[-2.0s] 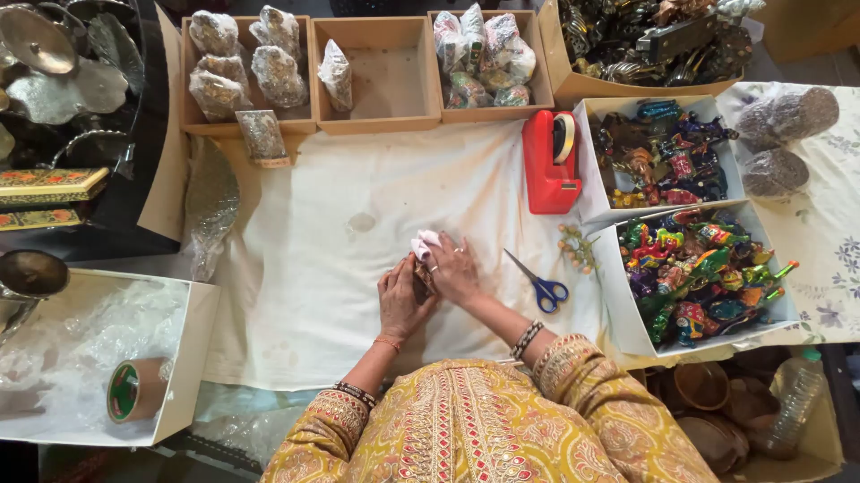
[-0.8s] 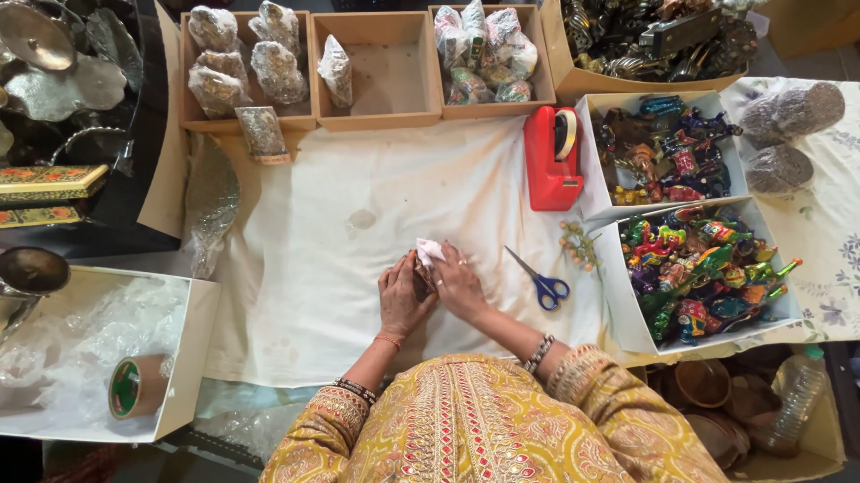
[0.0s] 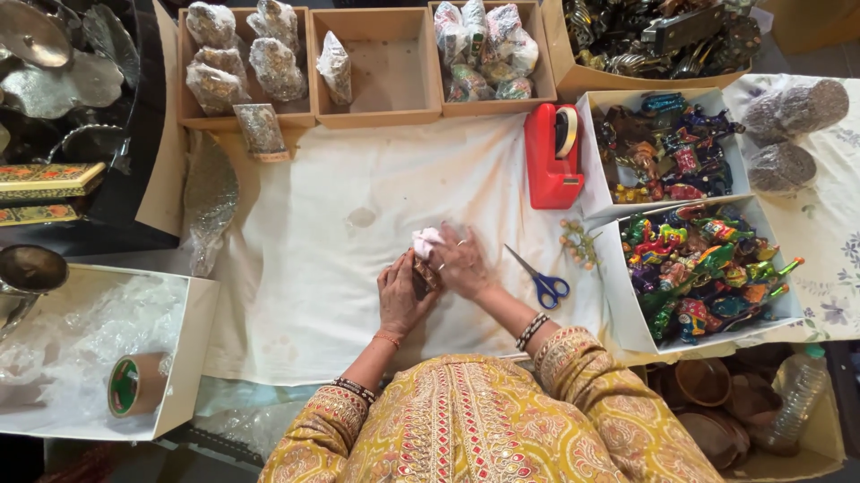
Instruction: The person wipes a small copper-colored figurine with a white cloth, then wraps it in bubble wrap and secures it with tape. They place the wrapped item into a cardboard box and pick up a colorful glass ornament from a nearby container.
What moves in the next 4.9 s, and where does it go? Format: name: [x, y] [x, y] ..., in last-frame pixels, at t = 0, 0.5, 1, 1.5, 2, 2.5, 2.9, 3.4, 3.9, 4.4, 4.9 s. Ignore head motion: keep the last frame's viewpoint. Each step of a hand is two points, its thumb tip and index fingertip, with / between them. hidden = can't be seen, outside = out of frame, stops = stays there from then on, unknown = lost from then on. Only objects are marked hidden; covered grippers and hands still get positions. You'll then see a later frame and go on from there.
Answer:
small white cloth: [426, 241] [434, 254] [450, 251] [487, 273] [445, 260] [480, 254] [481, 276] [475, 241] [439, 238] [442, 237] [460, 247]
right hand: [433, 253]/[426, 239] [449, 274]/[438, 257] [468, 280]/[450, 255] [514, 280]/[509, 272] [450, 284]/[442, 260] [482, 249]/[476, 255] [476, 301]/[472, 280] [483, 256]/[473, 247] [447, 250]/[437, 237] [449, 253]/[445, 238] [468, 284]/[466, 259]

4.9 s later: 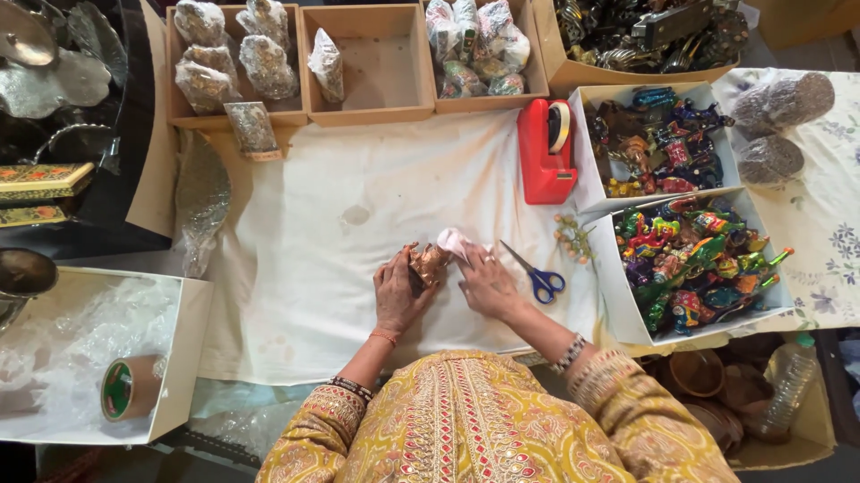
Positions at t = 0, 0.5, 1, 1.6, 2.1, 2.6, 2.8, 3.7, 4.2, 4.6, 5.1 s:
small copper-colored figurine: [429, 263] [428, 263] [429, 263] [422, 273] [421, 274] [419, 268] [419, 270] [440, 280] [432, 277] [417, 275] [432, 279]
small white cloth: [454, 243] [483, 281] [475, 275] [419, 248] [421, 254] [430, 253] [428, 258] [460, 254] [439, 248] [430, 276] [461, 262]
left hand: [436, 286]/[404, 247] [436, 286]/[404, 247] [436, 286]/[404, 247] [437, 288]/[406, 250] [434, 287]/[405, 247] [433, 288]/[404, 248] [434, 289]/[403, 248] [424, 263]/[413, 277] [434, 302]/[415, 253] [431, 295]/[414, 256] [430, 294]/[417, 262]
right hand: [463, 280]/[460, 254] [486, 288]/[485, 268] [469, 300]/[467, 270] [437, 252]/[427, 238] [443, 263]/[429, 248] [447, 261]/[434, 250] [439, 268]/[426, 259] [468, 283]/[462, 252] [449, 254]/[444, 239] [455, 285]/[438, 277] [469, 269]/[463, 258]

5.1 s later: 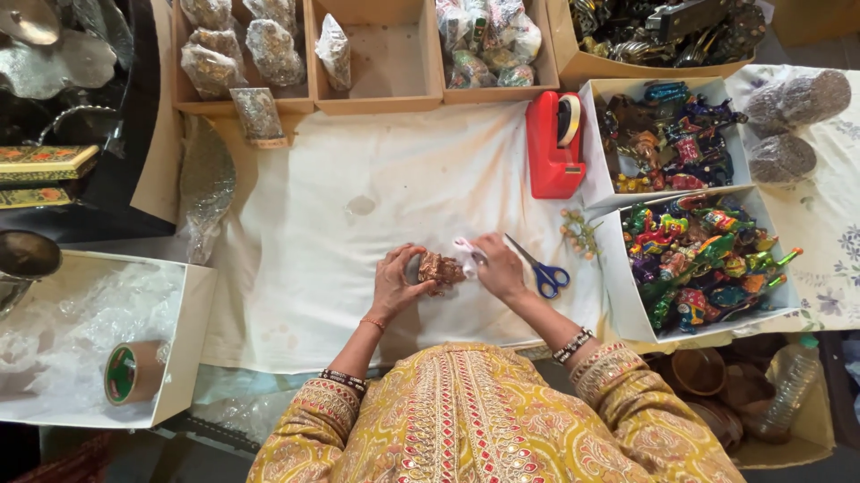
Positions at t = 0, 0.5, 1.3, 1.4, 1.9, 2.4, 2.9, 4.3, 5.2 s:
small white cloth: [466, 254] [456, 266] [433, 269] [453, 270] [437, 269] [451, 260] [444, 262] [446, 266] [431, 245]
right hand: [474, 260]/[468, 250] [473, 279]/[458, 257] [450, 277]/[436, 265] [465, 281]/[453, 267] [444, 275]/[437, 262] [459, 264]/[452, 255] [446, 272]/[444, 259] [467, 277]/[453, 267] [442, 258]/[429, 244]

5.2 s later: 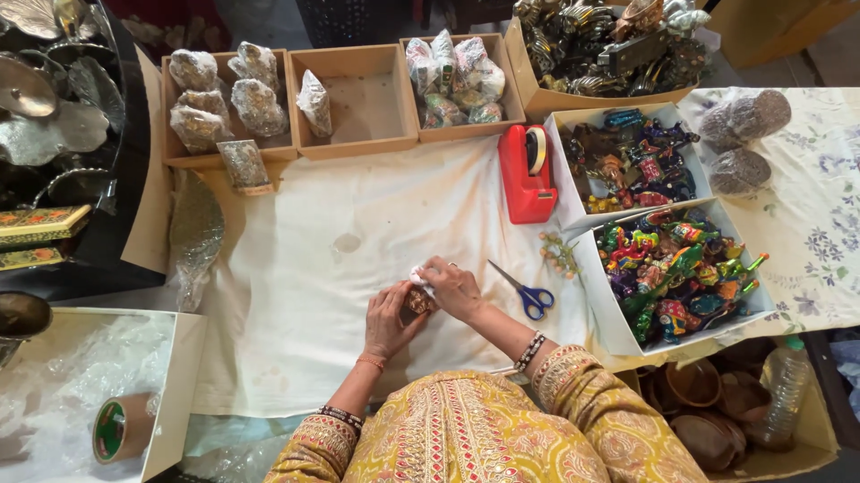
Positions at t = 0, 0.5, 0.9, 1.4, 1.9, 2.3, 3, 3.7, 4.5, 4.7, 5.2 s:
small white cloth: [419, 275] [431, 290] [425, 291] [443, 298] [437, 315] [463, 314] [406, 290] [439, 295] [406, 300] [435, 305] [412, 277]
left hand: [425, 318]/[410, 284] [427, 318]/[413, 282] [424, 317]/[409, 283] [425, 315]/[411, 281] [427, 317]/[413, 283] [430, 315]/[413, 284] [424, 318]/[395, 294] stops
right hand: [430, 287]/[417, 274] [441, 300]/[433, 287] [435, 296]/[427, 284] [447, 310]/[443, 294] [440, 323]/[436, 315] [469, 322]/[461, 309] [413, 297]/[405, 286] [449, 298]/[442, 287] [427, 307]/[416, 298] [454, 308]/[441, 306] [426, 277]/[413, 273]

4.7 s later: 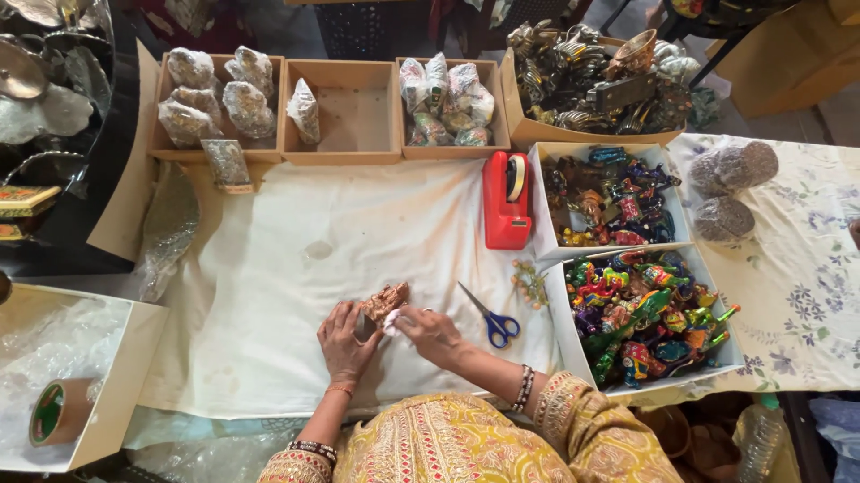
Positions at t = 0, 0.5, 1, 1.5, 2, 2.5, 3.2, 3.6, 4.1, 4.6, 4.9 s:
small copper-colored figurine: [383, 305] [377, 313] [386, 307] [381, 313] [385, 307] [374, 319] [374, 318] [380, 310] stops
small white cloth: [394, 319] [376, 289] [415, 310] [385, 293] [410, 307] [359, 304] [376, 301] [396, 302] [391, 290] [406, 304] [412, 287]
right hand: [414, 325]/[400, 321] [390, 291]/[378, 285] [432, 315]/[417, 309] [392, 290]/[386, 284] [429, 315]/[416, 309] [377, 313]/[366, 301] [390, 301]/[379, 294] [412, 310]/[399, 301] [402, 295]/[391, 288] [425, 311]/[409, 301] [424, 298]/[414, 286]

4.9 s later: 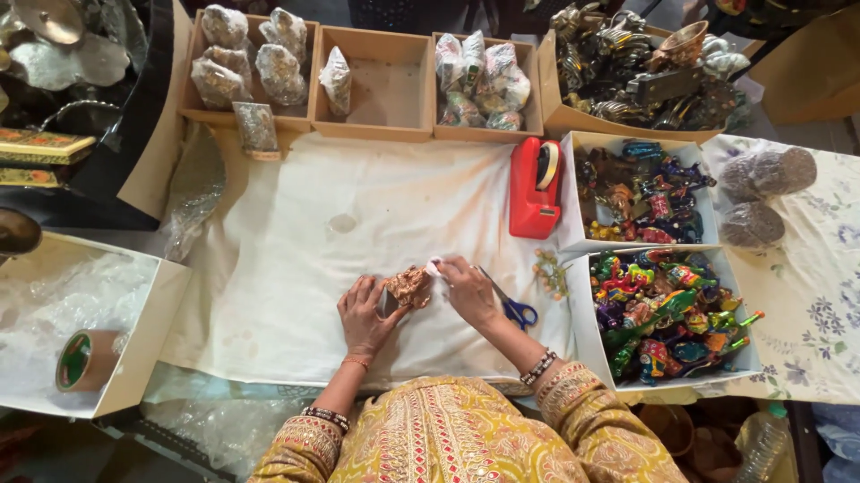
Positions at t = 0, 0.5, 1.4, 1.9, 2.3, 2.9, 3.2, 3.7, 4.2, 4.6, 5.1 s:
small white cloth: [435, 268] [414, 275] [422, 286] [395, 291] [401, 291] [416, 276] [407, 265] [448, 274] [407, 267] [444, 288] [407, 300]
right hand: [446, 281]/[437, 268] [421, 281]/[413, 268] [439, 292]/[426, 282] [409, 294]/[399, 284] [419, 306]/[402, 288] [434, 284]/[424, 270] [419, 270]/[412, 265] [462, 288]/[445, 275] [421, 274]/[413, 267] [459, 296]/[442, 286] [424, 309]/[408, 299]

